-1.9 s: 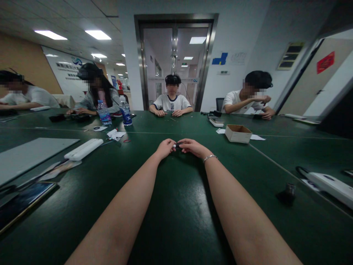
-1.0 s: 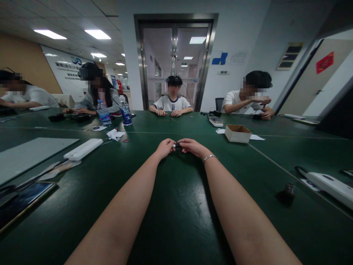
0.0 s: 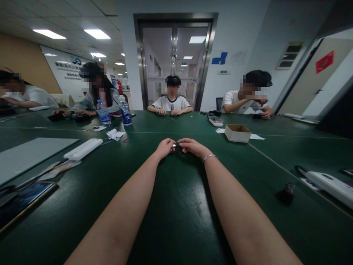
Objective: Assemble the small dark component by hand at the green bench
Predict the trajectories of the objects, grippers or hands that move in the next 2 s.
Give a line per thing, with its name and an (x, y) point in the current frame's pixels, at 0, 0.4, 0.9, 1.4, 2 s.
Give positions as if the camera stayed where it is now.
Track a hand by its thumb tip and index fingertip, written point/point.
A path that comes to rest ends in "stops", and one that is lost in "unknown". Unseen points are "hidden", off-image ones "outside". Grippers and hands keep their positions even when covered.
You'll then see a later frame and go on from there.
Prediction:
left hand: (174, 141)/(176, 144) (172, 140)/(174, 144) (176, 142)/(175, 146) (177, 140)/(174, 154) (175, 141)/(169, 148)
right hand: (180, 145)/(178, 143) (178, 144)/(178, 145) (180, 144)/(178, 144) (179, 151)/(176, 146) (172, 150)/(172, 147)

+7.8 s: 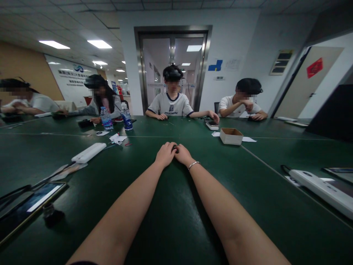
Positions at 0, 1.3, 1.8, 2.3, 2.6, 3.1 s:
left hand: (175, 149)/(176, 146) (171, 149)/(171, 148) (172, 147)/(171, 150) stops

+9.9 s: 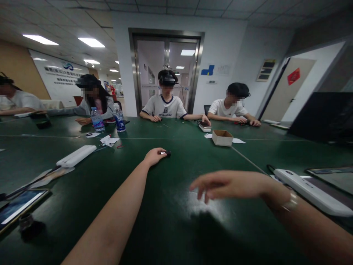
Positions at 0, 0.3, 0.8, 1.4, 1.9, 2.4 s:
left hand: (167, 154)/(166, 152) (166, 153)/(166, 151) (164, 150)/(165, 150) (164, 147)/(164, 150) stops
right hand: (200, 182)/(195, 178) (167, 155)/(166, 149) (168, 153)/(166, 149) (169, 151)/(167, 148) stops

